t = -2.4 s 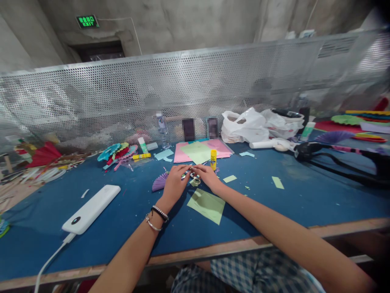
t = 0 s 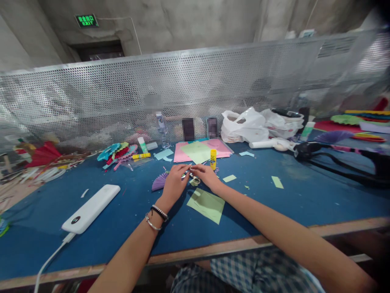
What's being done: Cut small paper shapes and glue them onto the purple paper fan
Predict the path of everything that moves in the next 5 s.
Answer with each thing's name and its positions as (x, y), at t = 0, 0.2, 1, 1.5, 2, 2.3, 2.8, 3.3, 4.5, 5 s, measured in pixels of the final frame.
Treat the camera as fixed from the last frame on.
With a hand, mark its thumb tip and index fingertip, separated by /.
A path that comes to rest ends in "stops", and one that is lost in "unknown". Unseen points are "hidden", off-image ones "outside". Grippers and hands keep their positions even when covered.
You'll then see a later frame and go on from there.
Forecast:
thin white stick: hidden hidden hidden hidden hidden hidden (191, 171) (190, 173) (196, 164) (195, 164)

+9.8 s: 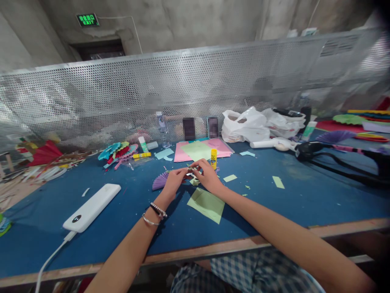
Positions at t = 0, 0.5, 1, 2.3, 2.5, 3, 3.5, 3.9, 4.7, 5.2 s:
thin white stick: hidden hidden hidden hidden hidden hidden hidden (194, 167) (194, 167) (205, 157)
right hand: (194, 170)/(191, 167) (194, 169)/(191, 168) (194, 170)/(191, 168) (196, 170)/(192, 168) (195, 170)/(191, 168) (195, 169)/(191, 167) (193, 172)/(186, 166) (192, 168)/(190, 166) (193, 168)/(193, 167) (206, 159)/(205, 159)

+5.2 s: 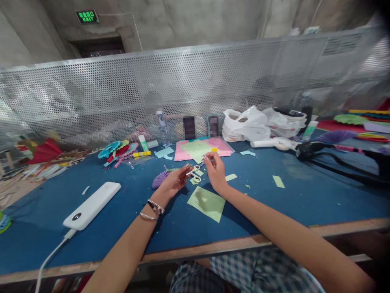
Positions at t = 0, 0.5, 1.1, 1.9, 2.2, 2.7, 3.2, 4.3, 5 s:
yellow glue stick: (214, 151) (214, 151) (213, 154) (215, 151) (215, 152) (220, 149) (198, 164) stops
thin white stick: (205, 156) (222, 153) hidden hidden hidden hidden hidden hidden hidden
left hand: (188, 167)/(190, 167) (186, 167)/(188, 169) (191, 171)/(193, 173) (189, 168)/(191, 169) (188, 169)/(190, 168) (188, 168)/(190, 168) (186, 167)/(187, 167) (183, 165)/(187, 164) (180, 164)/(184, 161)
right hand: (206, 158)/(205, 158) (218, 154)/(222, 150) (209, 153)/(210, 157) (213, 151)/(211, 150) (212, 152)/(211, 153) (218, 149)/(216, 151) (194, 169)/(193, 163) stops

